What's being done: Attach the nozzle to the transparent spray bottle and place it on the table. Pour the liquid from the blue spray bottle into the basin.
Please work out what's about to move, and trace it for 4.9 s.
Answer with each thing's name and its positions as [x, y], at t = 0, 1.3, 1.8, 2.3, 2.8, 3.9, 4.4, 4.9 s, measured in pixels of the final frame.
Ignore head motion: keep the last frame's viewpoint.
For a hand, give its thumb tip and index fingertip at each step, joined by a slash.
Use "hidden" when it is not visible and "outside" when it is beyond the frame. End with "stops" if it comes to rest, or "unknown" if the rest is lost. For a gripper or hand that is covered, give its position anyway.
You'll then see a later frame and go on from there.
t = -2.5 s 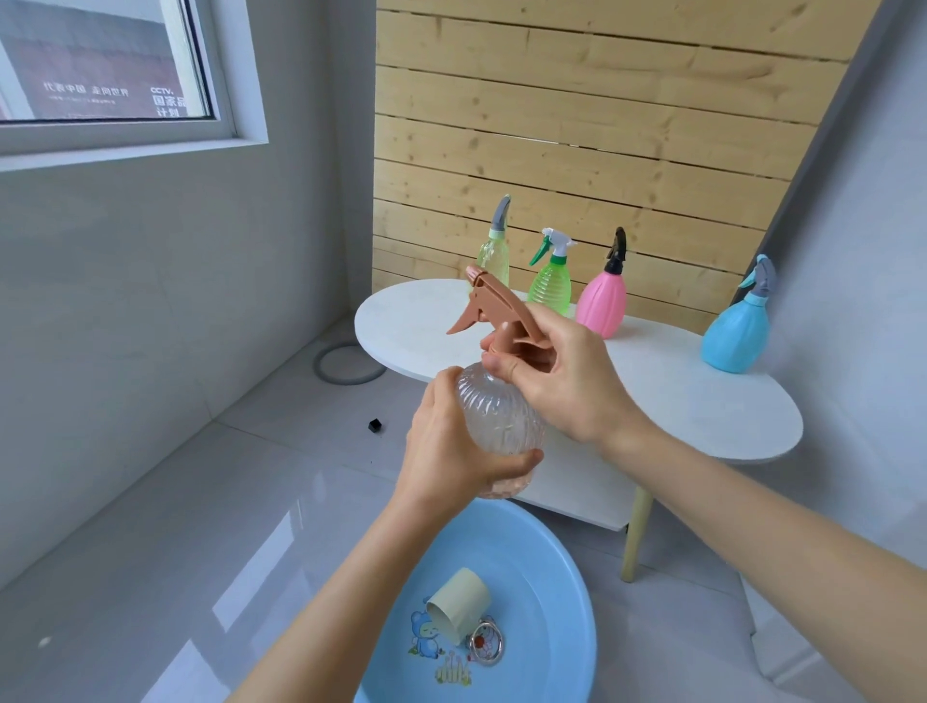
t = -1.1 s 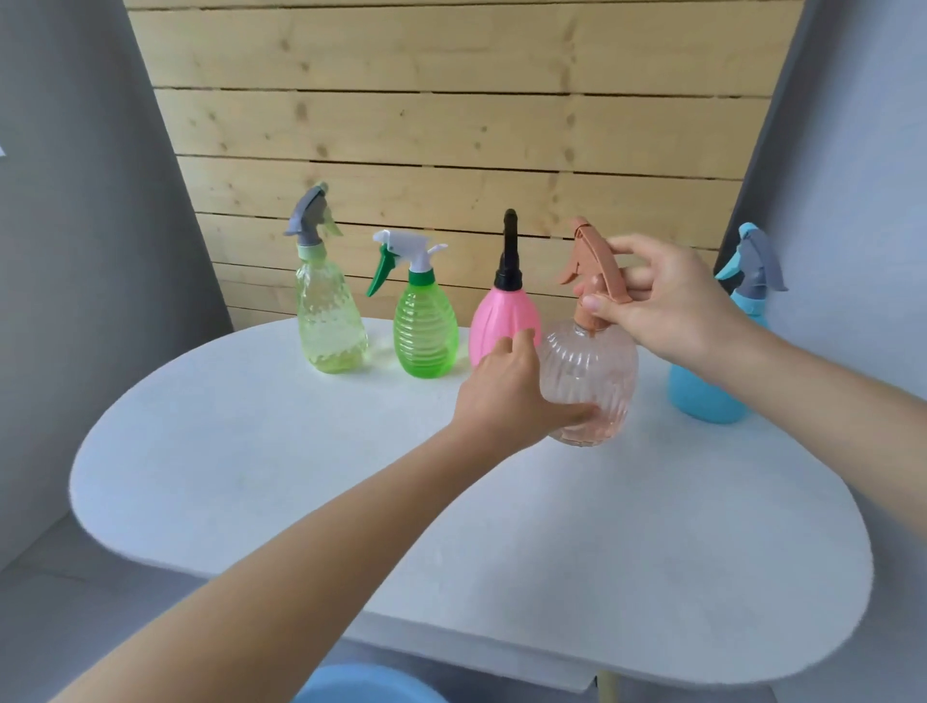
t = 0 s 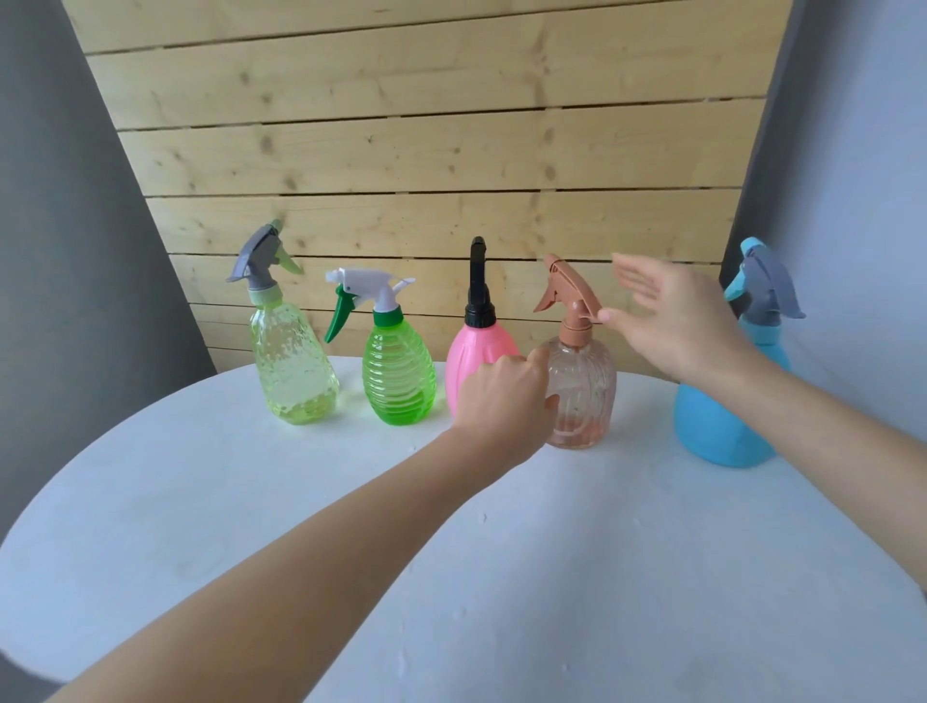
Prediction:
transparent spray bottle with brown nozzle: [578, 383] [560, 390] stops
blue spray bottle body: [729, 413] [744, 418] [305, 657] outside hidden outside outside outside
grey and blue spray nozzle: [763, 284] [815, 211] [455, 308] hidden hidden outside [243, 648] [255, 567]
left hand: [552, 383]/[545, 337] [712, 505]/[616, 339] outside/[280, 487] outside unknown
right hand: [594, 315]/[608, 250] [792, 286]/[756, 209] [289, 385]/[434, 45] unknown

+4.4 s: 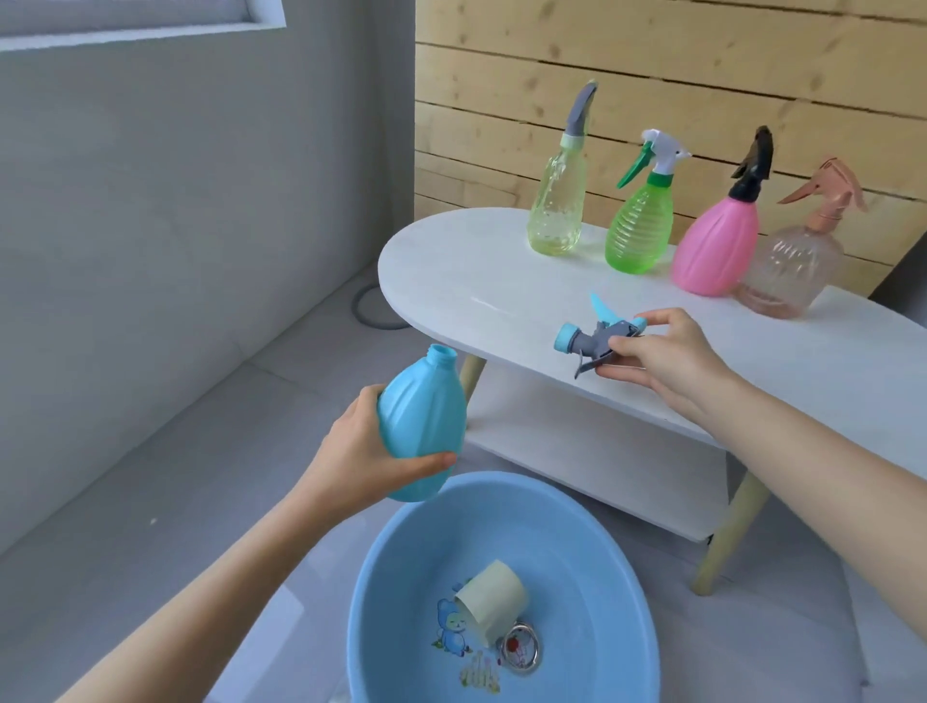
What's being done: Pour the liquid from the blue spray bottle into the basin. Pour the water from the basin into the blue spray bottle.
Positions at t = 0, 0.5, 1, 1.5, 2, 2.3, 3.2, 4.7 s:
blue spray bottle body: [422, 423] [417, 444] [424, 434] [465, 468] [501, 521] [522, 571] [558, 651] [540, 653]
grey and blue spray nozzle: [600, 339] [552, 323] [554, 323] [554, 323] [554, 323] [554, 323] hidden hidden
blue plastic basin: [503, 609] [503, 609] [503, 609] [503, 609] [503, 609] [503, 609] [504, 640] [483, 629]
left hand: [452, 458]/[402, 392] [443, 475]/[402, 418] [463, 452]/[403, 415] [434, 435]/[444, 430] [398, 519]/[376, 490] [392, 556]/[381, 521] [385, 559]/[382, 527] [383, 552]/[370, 544]
right hand: [614, 347]/[634, 321] [557, 323]/[587, 314] [500, 385]/[507, 355] [428, 496]/[478, 427] [480, 532]/[505, 481] [505, 580]/[527, 532] [537, 654]/[564, 613] [518, 654]/[553, 598]

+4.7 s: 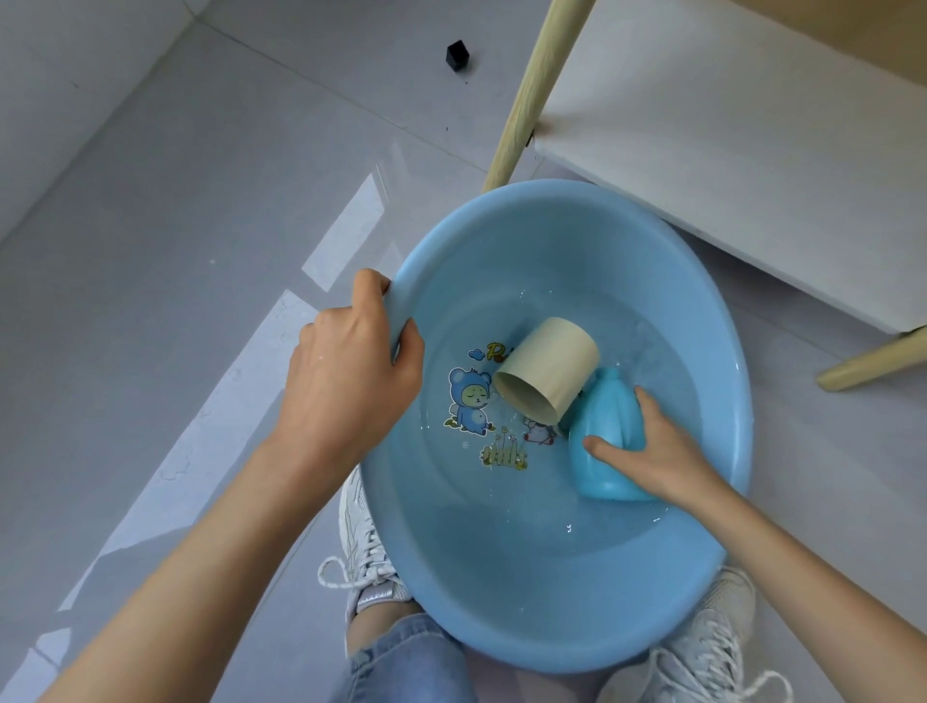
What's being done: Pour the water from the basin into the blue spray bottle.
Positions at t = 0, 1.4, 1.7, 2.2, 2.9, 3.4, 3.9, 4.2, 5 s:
right hand: [584, 438]/[636, 381] [584, 433]/[631, 409] [579, 434]/[634, 399] [578, 436]/[631, 407] stops

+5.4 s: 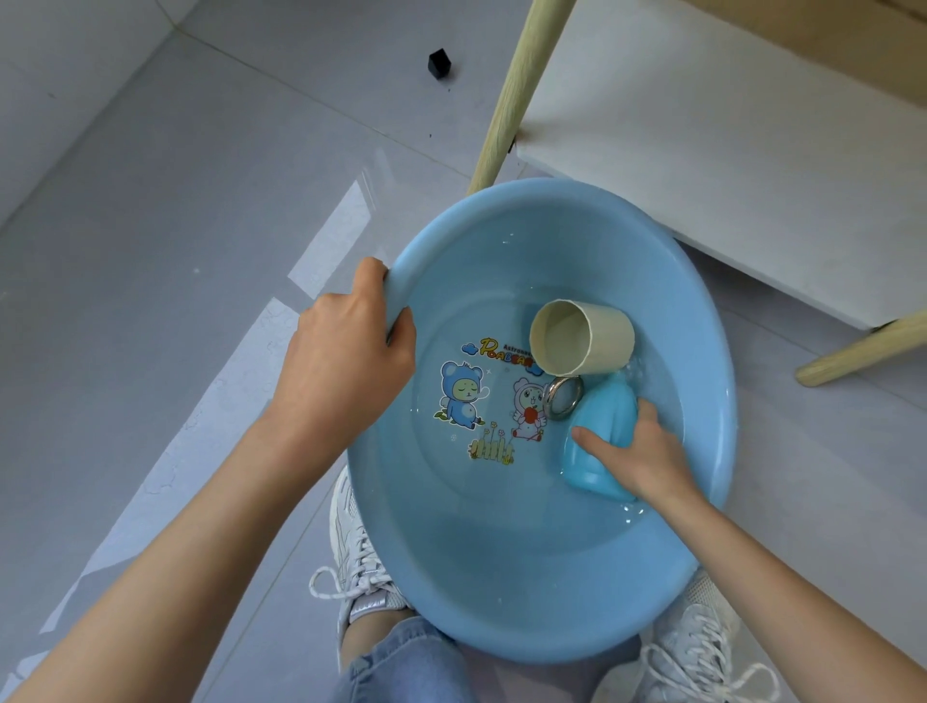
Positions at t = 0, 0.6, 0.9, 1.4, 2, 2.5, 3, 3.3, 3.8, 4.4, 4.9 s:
blue spray bottle body: [603, 438] [628, 420] [635, 404] [632, 387] [621, 377] [507, 355] [459, 386] [463, 381] [464, 386] [456, 368] [478, 382]
blue plastic basin: [542, 420] [525, 415] [536, 418] [556, 419] [555, 412] [555, 412] [555, 412] [555, 412] [555, 406] [552, 402] [549, 401]
cream cup with metal ring handle: [581, 339] [581, 339] [581, 339] [581, 339] [581, 339] [581, 339] [581, 339] [553, 289] [593, 308] [610, 328] [614, 414]
left hand: [395, 300]/[377, 292] [390, 276]/[366, 281] [389, 295]/[369, 307] [400, 324]/[384, 337] [598, 491]/[573, 300] [539, 431]/[507, 304] [475, 439]/[441, 333] [478, 428]/[439, 330] [484, 428]/[440, 337] [475, 420]/[439, 326] [474, 431]/[454, 338]
right hand: [571, 429]/[624, 412] [595, 431]/[664, 386] [595, 424]/[669, 364] [588, 415]/[666, 339] [569, 444]/[672, 318] [531, 376]/[548, 320] [509, 359]/[553, 364] [528, 354]/[559, 355] [626, 387]/[630, 368] [664, 407]/[672, 392] [644, 448]/[668, 462]

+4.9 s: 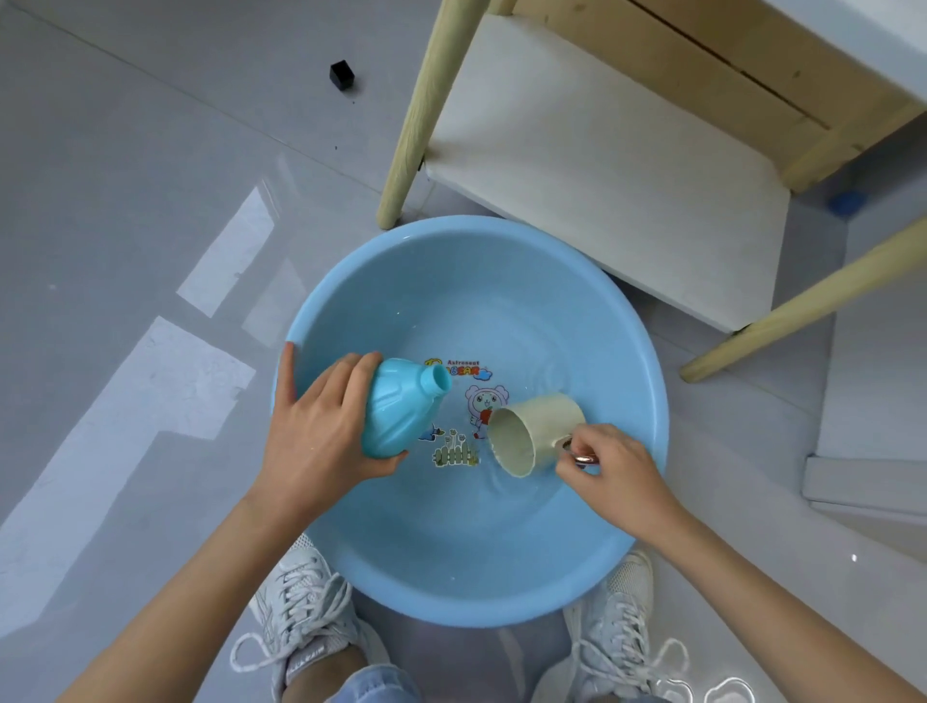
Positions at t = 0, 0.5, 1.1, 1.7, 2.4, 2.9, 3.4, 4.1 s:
blue spray bottle body: [400, 406] [422, 410] [415, 403] [409, 395] stops
cream cup with metal ring handle: [535, 433] [540, 396] [478, 333] [465, 319] [458, 308] [458, 303] [456, 301] [450, 298]
left hand: [398, 457]/[372, 362] [422, 474]/[400, 371] [429, 466]/[397, 360] [429, 455]/[387, 350] stops
right hand: [563, 455]/[584, 467] [614, 428]/[616, 456] [571, 374]/[565, 410] [557, 368]/[575, 407] [542, 372]/[574, 404] [535, 379]/[572, 405] [532, 381]/[571, 404] [522, 382]/[567, 404]

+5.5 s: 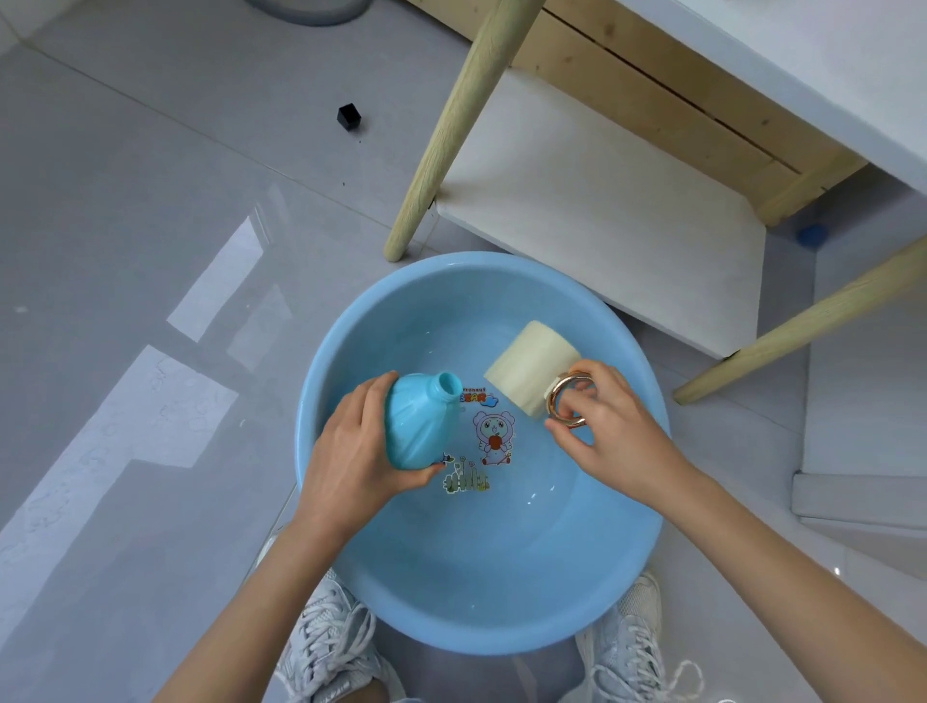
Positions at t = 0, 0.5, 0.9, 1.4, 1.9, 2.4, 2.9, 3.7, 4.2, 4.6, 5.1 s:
blue spray bottle body: [422, 417] [422, 422] [421, 421] [420, 423] [434, 433] [426, 427] stops
cream cup with metal ring handle: [532, 368] [538, 377] [532, 473] [518, 441] [525, 371] [512, 368] [512, 364] stops
left hand: [442, 471]/[397, 378] [442, 473]/[397, 381] [440, 474]/[397, 380] [441, 478]/[397, 384] [447, 491]/[416, 392] [444, 482]/[408, 388] stops
right hand: [551, 424]/[572, 424] [575, 455]/[564, 416] [540, 514]/[539, 482] [576, 455]/[565, 450] [632, 391]/[585, 375] [584, 396]/[562, 375] [562, 399]/[557, 373] [564, 413]/[546, 372] stops

